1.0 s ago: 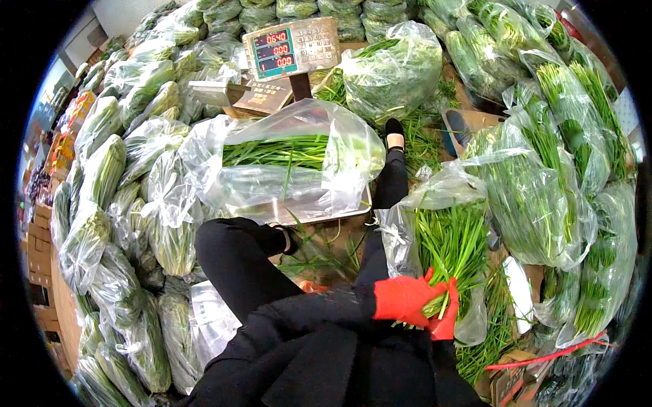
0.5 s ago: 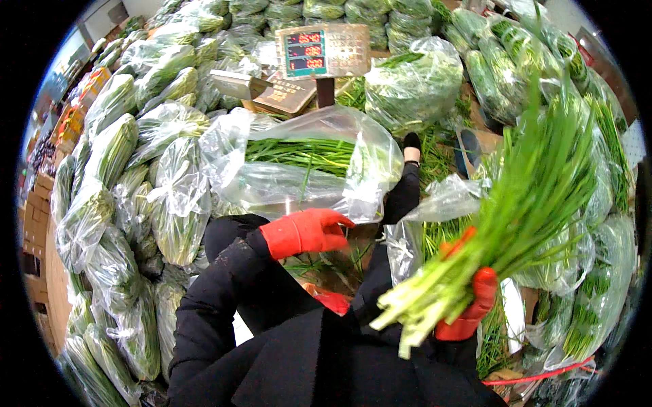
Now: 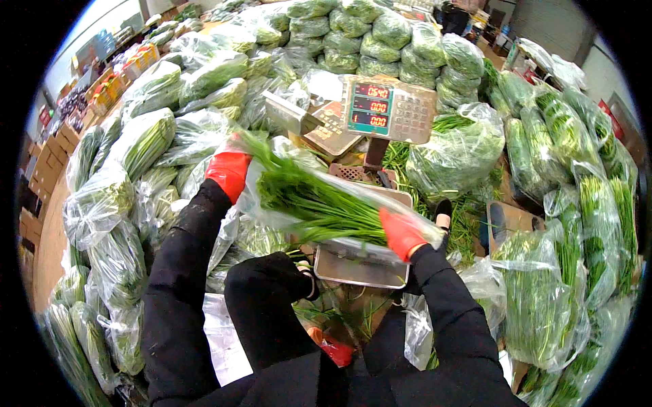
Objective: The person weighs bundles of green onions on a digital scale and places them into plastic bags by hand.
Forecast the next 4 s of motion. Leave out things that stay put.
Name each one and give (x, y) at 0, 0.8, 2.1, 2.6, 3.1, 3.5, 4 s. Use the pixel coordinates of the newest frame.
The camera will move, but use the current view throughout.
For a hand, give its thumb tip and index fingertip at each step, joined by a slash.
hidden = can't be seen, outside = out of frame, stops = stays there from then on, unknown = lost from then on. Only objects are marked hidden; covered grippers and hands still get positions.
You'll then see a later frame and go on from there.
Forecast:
bunch of green onions: (324, 203) (327, 207) (338, 197) (342, 197) hidden hidden hidden
clear plastic bag of green onions: (331, 206) (324, 209) (335, 212) (344, 205) (348, 210) (360, 214) (364, 209)
left hand: (249, 156)/(255, 142) (265, 191)/(270, 179) (315, 225)/(309, 227) (328, 226)/(323, 228) (419, 254)/(411, 263) (413, 234)/(405, 231) (269, 148)/(272, 138)
right hand: (386, 230)/(384, 212) (324, 230)/(329, 232) (354, 197)/(344, 210) (392, 203)/(383, 215) (419, 230)/(419, 224) (433, 272)/(446, 273) (495, 258)/(510, 240)

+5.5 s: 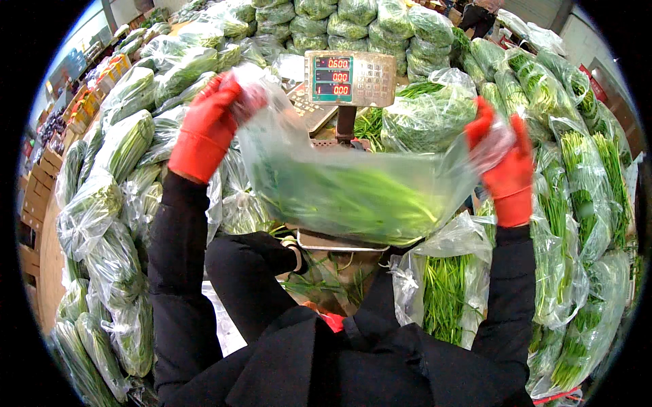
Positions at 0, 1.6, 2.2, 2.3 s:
clear plastic bag of green onions: (357, 193) (349, 211) stops
left hand: (230, 89)/(235, 75) (313, 190)/(318, 178) (286, 153)/(300, 162) (291, 152)/(306, 159)
right hand: (515, 119)/(476, 103) (401, 205)/(401, 203) (409, 219)/(397, 213) (411, 215)/(397, 210)

